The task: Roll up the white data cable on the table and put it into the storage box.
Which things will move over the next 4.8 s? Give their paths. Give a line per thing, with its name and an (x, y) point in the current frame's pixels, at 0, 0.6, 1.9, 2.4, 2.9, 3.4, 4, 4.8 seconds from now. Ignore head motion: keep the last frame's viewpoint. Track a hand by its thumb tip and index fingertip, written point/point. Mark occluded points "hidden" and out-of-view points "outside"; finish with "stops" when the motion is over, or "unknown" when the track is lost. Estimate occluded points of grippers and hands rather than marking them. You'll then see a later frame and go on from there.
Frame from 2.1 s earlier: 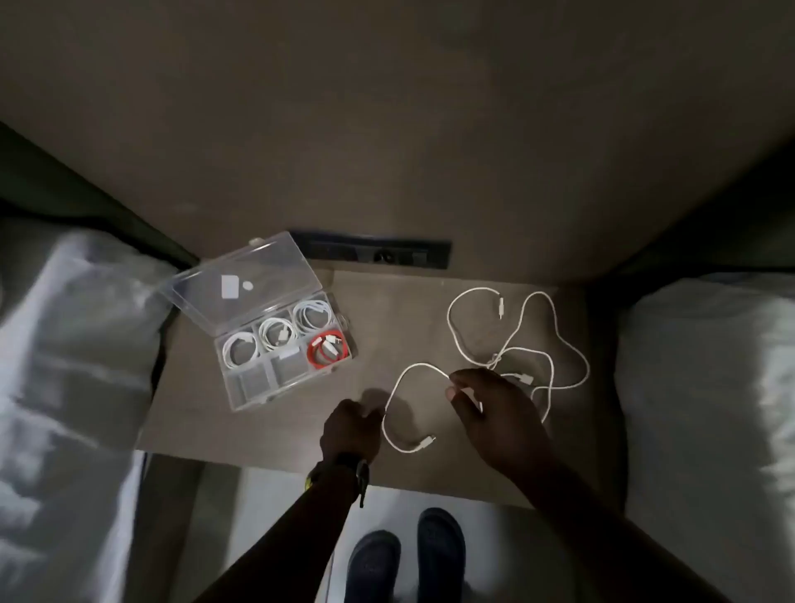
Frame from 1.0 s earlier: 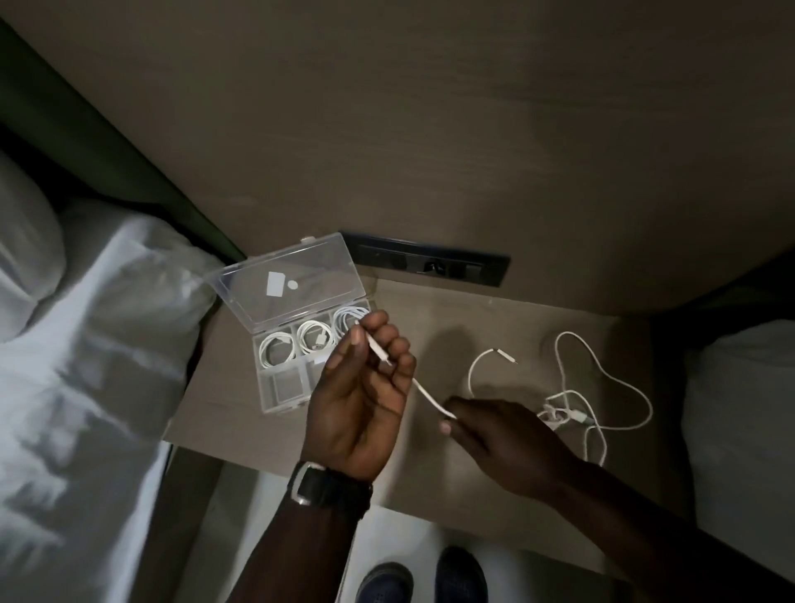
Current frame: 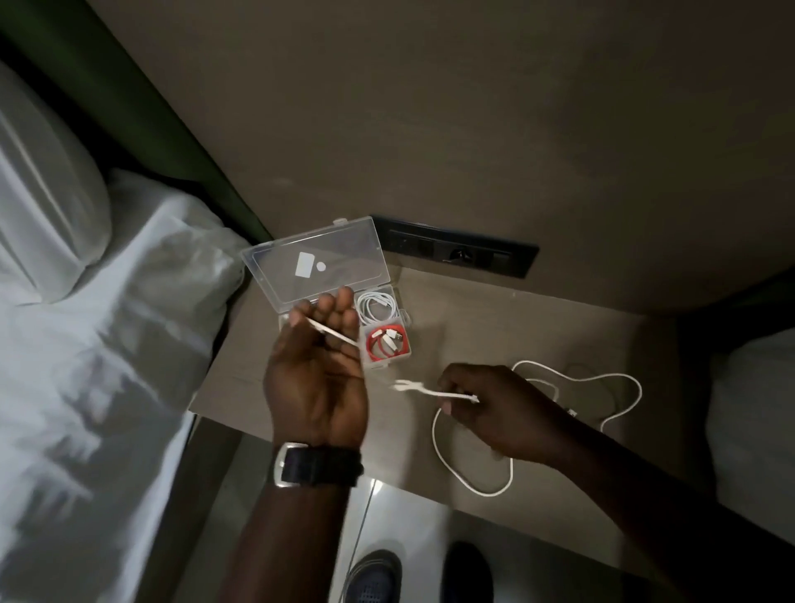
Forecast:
white data cable: (400, 384) (380, 356) (302, 429) (306, 407) (336, 345) (342, 357) stops
white data cable: (547, 373) (547, 373) (547, 373) (547, 373) (547, 373) (547, 373) (547, 373) (535, 387)
left hand: (318, 310)/(318, 304) (348, 353)/(353, 347) (254, 399)/(290, 418) (270, 377)/(301, 401) (315, 336)/(324, 346) (323, 356)/(325, 352) (336, 364)/(329, 353) (322, 364)/(320, 355)
right hand: (444, 402)/(448, 408) (433, 396)/(457, 413) (322, 418)/(317, 424) (311, 401)/(320, 420) (339, 337)/(340, 336) (343, 354)/(349, 342) (353, 359)/(356, 348) (395, 374)/(403, 381)

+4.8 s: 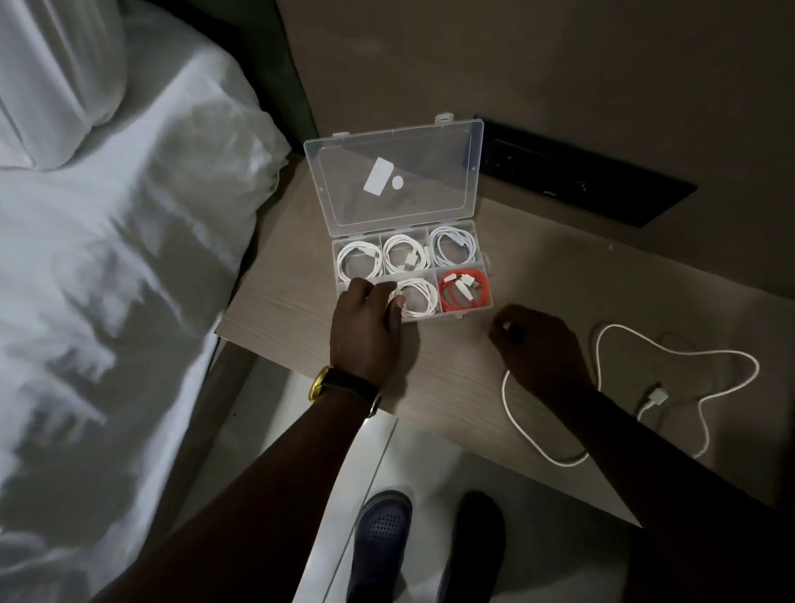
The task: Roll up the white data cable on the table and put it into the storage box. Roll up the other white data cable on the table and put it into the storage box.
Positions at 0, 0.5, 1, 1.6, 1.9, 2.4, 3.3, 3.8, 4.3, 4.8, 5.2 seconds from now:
white data cable: (621, 354) (595, 379) (602, 369) (577, 371) (530, 408) (497, 404) (536, 420) (484, 372) (493, 411) (422, 346) (366, 297)
left hand: (395, 298)/(390, 288) (544, 421)/(538, 421) (532, 302)/(551, 345) (601, 337)/(656, 367) (536, 316)/(555, 336) (499, 294)/(524, 293) (584, 414)/(612, 457) (525, 373)/(540, 384) (510, 407)/(524, 451) (410, 331)/(426, 352) (337, 296)/(347, 277)
right hand: (486, 321)/(491, 331) (568, 429)/(552, 429) (603, 402)/(592, 392) (616, 350)/(604, 360) (619, 436)/(588, 433) (578, 492)/(548, 468) (653, 380)/(633, 379) (564, 463)/(532, 458) (519, 445)/(517, 410) (415, 353)/(413, 327) (360, 289)/(360, 276)

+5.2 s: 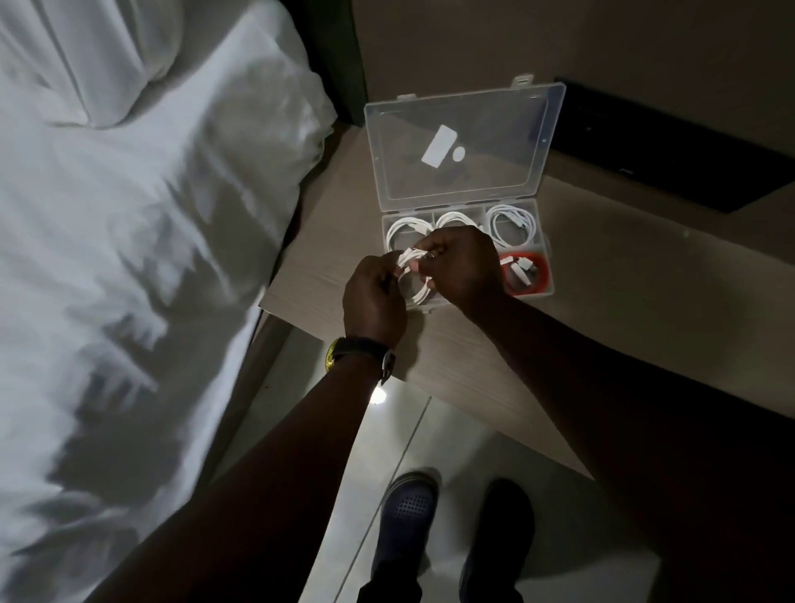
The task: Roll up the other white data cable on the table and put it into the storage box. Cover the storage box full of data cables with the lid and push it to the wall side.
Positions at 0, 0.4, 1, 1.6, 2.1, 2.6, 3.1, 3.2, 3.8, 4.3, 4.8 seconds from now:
white data cable: (415, 276) (419, 289) (423, 289) (417, 289) (420, 290) (423, 295) (430, 298) (430, 298) (442, 301) stops
clear plastic storage box with lid: (463, 247) (463, 247) (463, 247) (463, 247) (463, 247) (463, 247) (463, 247) (463, 247) (482, 269) stops
left hand: (390, 273)/(400, 254) (387, 279)/(396, 279) (409, 292)/(406, 276) (414, 299)/(402, 290) (418, 294)/(402, 286) (418, 295)/(405, 292) (420, 293)/(414, 297) (421, 293)/(415, 296) (406, 169)/(371, 150) (436, 273)/(439, 272) (447, 332)/(442, 312)
right hand: (414, 268)/(414, 254) (426, 277)/(429, 267) (427, 299)/(431, 267) (432, 290)/(432, 275) (435, 297)/(437, 297) (425, 312)/(437, 306) (438, 311)/(444, 316) (438, 309)/(443, 316) (561, 139)/(571, 132) (601, 230)/(595, 226) (539, 331)/(552, 282)

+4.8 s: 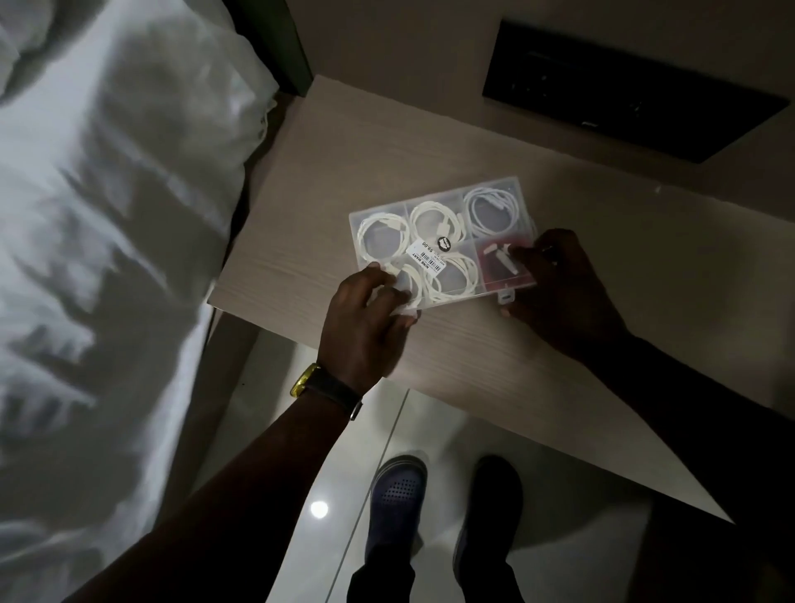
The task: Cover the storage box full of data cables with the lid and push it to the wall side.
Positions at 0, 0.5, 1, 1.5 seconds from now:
clear plastic storage box with lid: (443, 246) (454, 240) (536, 218) (564, 196)
left hand: (409, 315)/(402, 294) (407, 298)/(409, 277) (469, 259)/(479, 244) (489, 223)/(508, 210)
right hand: (508, 306)/(517, 253) (507, 303)/(524, 255) (571, 286)/(602, 253) (590, 262)/(626, 237)

